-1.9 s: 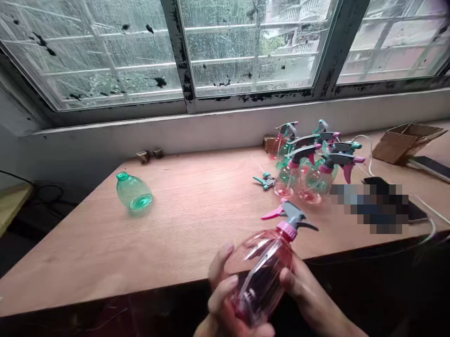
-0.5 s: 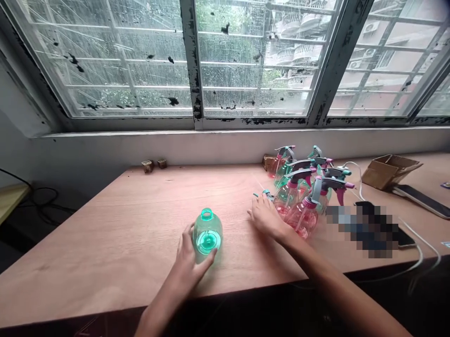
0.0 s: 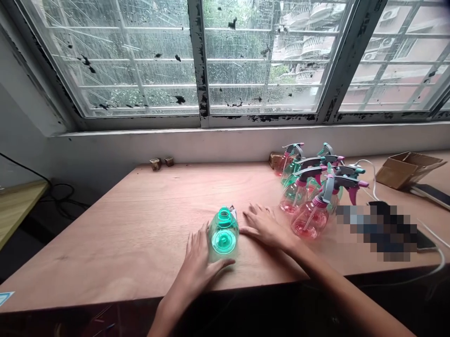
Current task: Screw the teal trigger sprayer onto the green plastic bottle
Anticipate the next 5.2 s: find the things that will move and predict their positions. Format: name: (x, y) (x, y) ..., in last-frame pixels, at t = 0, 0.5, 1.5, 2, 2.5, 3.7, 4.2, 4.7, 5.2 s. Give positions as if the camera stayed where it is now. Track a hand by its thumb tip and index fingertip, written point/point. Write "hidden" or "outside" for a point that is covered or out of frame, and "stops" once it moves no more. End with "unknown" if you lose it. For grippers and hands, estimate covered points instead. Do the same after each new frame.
green plastic bottle: (224, 233) (227, 238) (218, 233) (215, 236) (227, 233) (243, 247) (248, 249) stops
teal trigger sprayer: (238, 215) (227, 212) (315, 274) (322, 269) (293, 242) (290, 236) (295, 239) (298, 241) (299, 240)
left hand: (232, 258)/(215, 223) (234, 257)/(222, 226) (205, 232)/(203, 218) (197, 230)/(204, 221) (210, 232)/(211, 219) (239, 268)/(220, 220) (243, 267)/(229, 224) (243, 269)/(224, 223) (244, 272)/(225, 222)
right hand: (240, 229)/(243, 212) (232, 232)/(221, 223) (303, 273)/(295, 273) (314, 268)/(300, 260) (284, 241)/(276, 225) (273, 242)/(269, 240) (274, 244)/(273, 243) (276, 246)/(276, 243) (277, 245)/(279, 244)

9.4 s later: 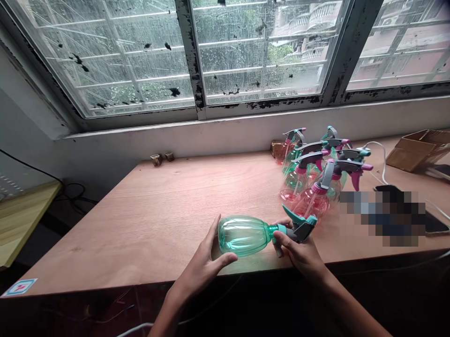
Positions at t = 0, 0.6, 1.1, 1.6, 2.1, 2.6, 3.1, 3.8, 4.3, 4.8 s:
left hand: (236, 254)/(220, 214) (237, 256)/(222, 216) (239, 262)/(221, 214) (238, 257)/(225, 216) (238, 256)/(226, 216) (238, 257)/(222, 212) (233, 252)/(222, 214) (239, 262)/(219, 212) stops

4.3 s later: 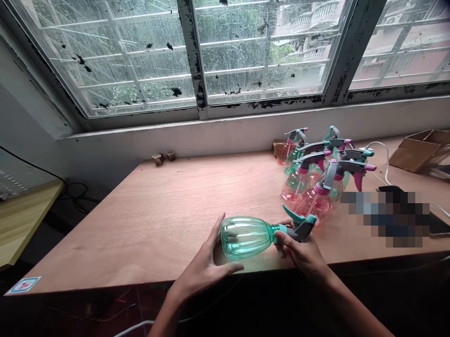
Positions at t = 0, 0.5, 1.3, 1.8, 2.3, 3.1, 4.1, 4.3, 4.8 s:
left hand: (241, 266)/(223, 213) (240, 263)/(220, 212) (240, 265)/(226, 217) (238, 260)/(222, 212) (241, 265)/(221, 212) (243, 264)/(224, 212) (240, 257)/(223, 211) stops

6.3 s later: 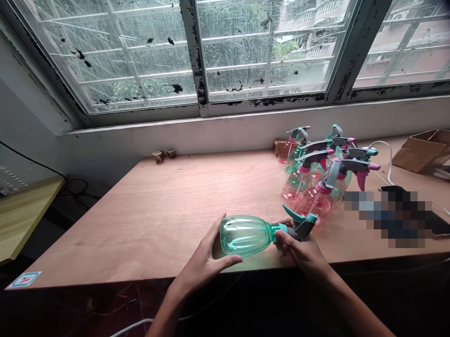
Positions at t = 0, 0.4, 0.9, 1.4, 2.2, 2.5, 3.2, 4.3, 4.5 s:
left hand: (240, 257)/(225, 213) (238, 254)/(223, 213) (240, 256)/(224, 211) (238, 254)/(225, 211) (233, 248)/(224, 214) (239, 260)/(224, 212) (233, 250)/(224, 214) (238, 255)/(225, 211) (237, 253)/(221, 211)

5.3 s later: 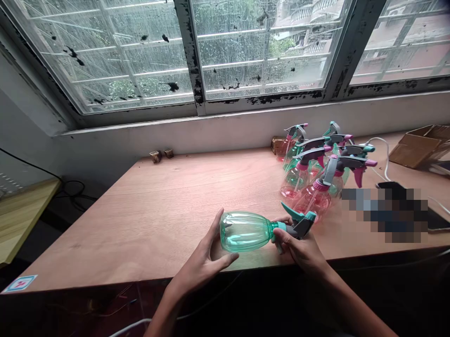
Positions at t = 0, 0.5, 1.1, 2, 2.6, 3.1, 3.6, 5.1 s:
green plastic bottle: (246, 231) (244, 228) (243, 228) (245, 224) (246, 225) (248, 227) (251, 226) (250, 250)
left hand: (235, 254)/(221, 210) (235, 249)/(220, 208) (233, 244)/(220, 209) (221, 234)/(225, 217) (224, 234)/(223, 216) (224, 235)/(225, 217) (230, 250)/(227, 232) (236, 273)/(230, 229)
right hand: (273, 229)/(272, 225) (272, 232)/(272, 227) (270, 231)/(271, 229) (271, 229)/(271, 228) (272, 230)/(273, 225) (274, 226)/(276, 226) (279, 219)/(282, 229) (279, 227)/(282, 247)

